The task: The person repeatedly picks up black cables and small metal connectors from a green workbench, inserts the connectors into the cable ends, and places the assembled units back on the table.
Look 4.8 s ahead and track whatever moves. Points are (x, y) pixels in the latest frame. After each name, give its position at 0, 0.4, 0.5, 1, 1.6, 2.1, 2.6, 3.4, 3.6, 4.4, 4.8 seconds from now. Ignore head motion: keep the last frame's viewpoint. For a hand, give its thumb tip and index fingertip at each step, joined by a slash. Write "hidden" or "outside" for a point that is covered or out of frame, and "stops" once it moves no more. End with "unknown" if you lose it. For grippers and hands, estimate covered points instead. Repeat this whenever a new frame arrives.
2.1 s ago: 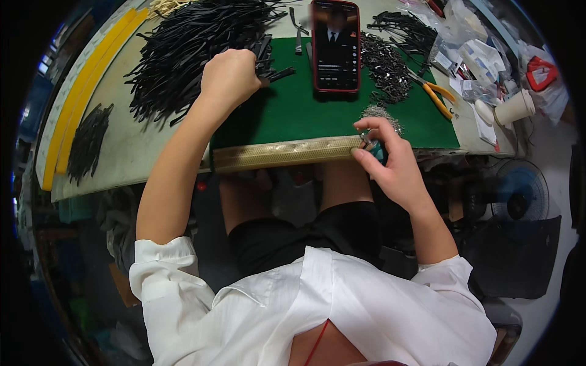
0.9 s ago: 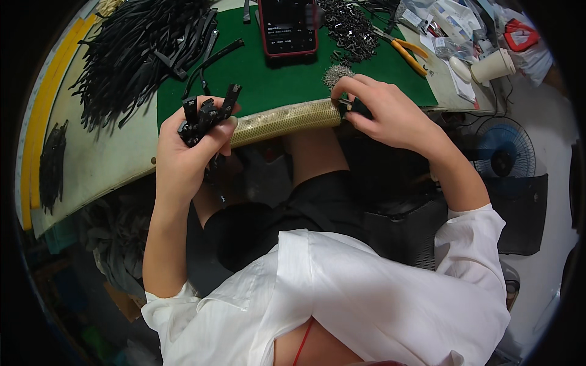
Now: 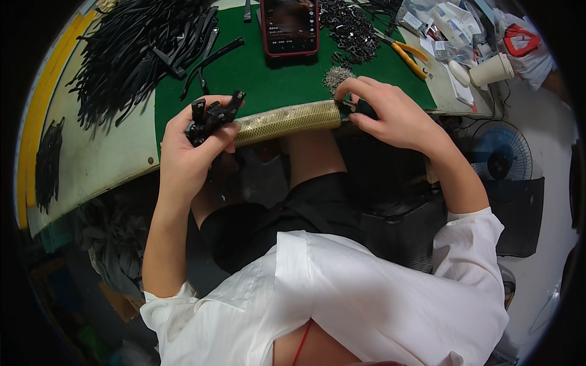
teal-handled screwdriver: (360, 108) (358, 105) (355, 105) (343, 102) (287, 141) (286, 142) (293, 156) (375, 106) (373, 107) (365, 106) (362, 106)
bunch of black eyeglass temple arms: (211, 121) (211, 122) (213, 120) (217, 125) (234, 156) (238, 156) (248, 156) (222, 42) (193, 20) (212, 116) (212, 119)
black eyeglass temple arm: (214, 56) (214, 56) (214, 56) (214, 56) (214, 56) (214, 56) (214, 56) (228, 46) (229, 53) (234, 100) (234, 102)
left hand: (230, 126)/(233, 102) (230, 130)/(233, 107) (232, 130)/(233, 106) (233, 135)/(236, 116) (231, 143)/(226, 107) (224, 143)/(225, 107) (247, 147)/(230, 111) (221, 53)/(211, 39) (203, 39)/(196, 37) (233, 127)/(235, 117) (234, 126)/(235, 114)
right hand: (355, 117)/(345, 98) (353, 115)/(339, 98) (352, 116)/(337, 99) (342, 109)/(326, 93) (277, 153)/(253, 113) (278, 160)/(252, 114) (279, 126)/(261, 118) (356, 109)/(360, 80) (364, 115)/(358, 92) (358, 113)/(351, 94) (356, 112)/(347, 96)

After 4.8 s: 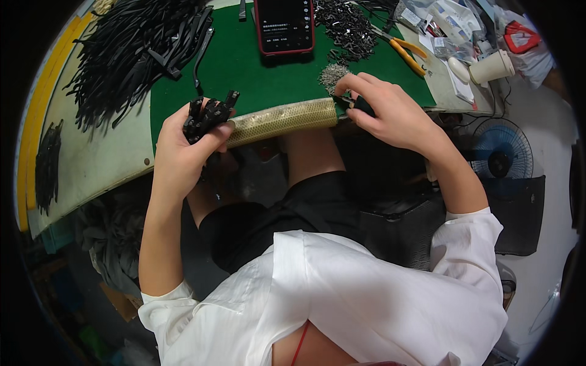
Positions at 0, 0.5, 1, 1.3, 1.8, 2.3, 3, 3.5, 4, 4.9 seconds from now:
teal-handled screwdriver: (359, 104) (341, 97) (309, 116) (290, 145) (288, 153) (306, 119) (372, 103) (367, 111) (356, 106) (339, 94)
bunch of black eyeglass temple arms: (207, 119) (205, 122) (199, 118) (224, 152) (239, 158) (197, 28) (201, 29) (184, 87) (197, 93) (187, 92)
black eyeglass temple arm: (229, 102) (229, 103) (225, 90) (229, 103) (233, 106) hidden hidden hidden hidden hidden
black eyeglass temple arm: (202, 51) (202, 51) (202, 51) (202, 51) (202, 51) (206, 38) (213, 37) (215, 68) (229, 74) (219, 73)
left hand: (228, 126)/(230, 114) (223, 129)/(227, 110) (220, 126)/(221, 106) (222, 128)/(222, 96) (260, 144)/(226, 107) (194, 47)/(189, 35) (196, 43)/(190, 37) (213, 94)/(211, 89) (216, 106)/(222, 83) (219, 96)/(212, 89)
right hand: (353, 110)/(344, 94) (339, 103)/(327, 86) (299, 118)/(276, 89) (278, 139)/(249, 105) (278, 119)/(256, 115) (289, 123)/(292, 89) (363, 111)/(357, 90) (360, 120)/(351, 101) (350, 109)/(339, 92) (344, 104)/(329, 87)

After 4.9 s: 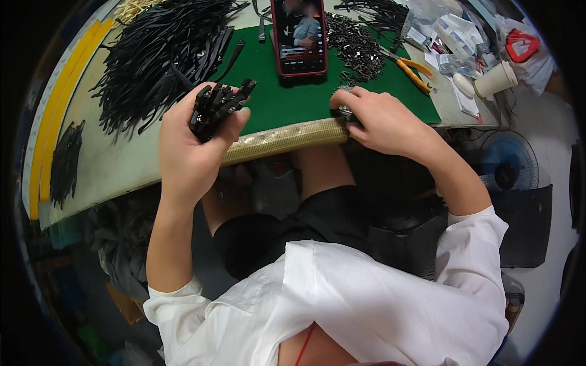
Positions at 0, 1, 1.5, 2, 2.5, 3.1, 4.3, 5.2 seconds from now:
teal-handled screwdriver: (349, 113) (309, 153) (299, 133) (346, 138) (335, 141) (366, 128) (369, 125) (357, 121)
bunch of black eyeglass temple arms: (216, 108) (254, 158) (223, 111) (63, 163) (57, 172) (67, 157) stops
black eyeglass temple arm: (243, 93) (260, 109) hidden hidden hidden hidden hidden hidden
black eyeglass temple arm: (231, 61) (231, 61) (231, 61) (231, 61) (231, 61) (242, 47) (263, 117) (263, 110)
left hand: (243, 113)/(237, 107) (250, 143)/(251, 110) (210, 121)/(207, 92) (100, 132)/(83, 141) (72, 127)/(58, 139) (246, 56)/(229, 58) (266, 128)/(267, 113) (265, 123)/(267, 114)
right hand: (353, 123)/(340, 106) (297, 133)/(274, 117) (280, 143)/(289, 101) (327, 144)/(324, 123) (318, 149)/(316, 127) (351, 137)/(345, 110) (365, 132)/(356, 116) (356, 127)/(339, 107)

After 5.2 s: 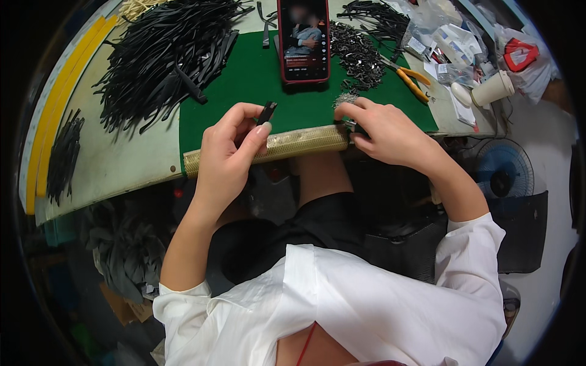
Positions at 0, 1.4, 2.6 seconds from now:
teal-handled screwdriver: (355, 128) (323, 149) (366, 131)
black eyeglass temple arm: (190, 86) (193, 94) (268, 145)
left hand: (267, 128)/(268, 119) (192, 93)/(198, 74) (266, 158)/(275, 147)
right hand: (354, 135)/(338, 114) (301, 158)/(307, 116) (364, 136)/(355, 121)

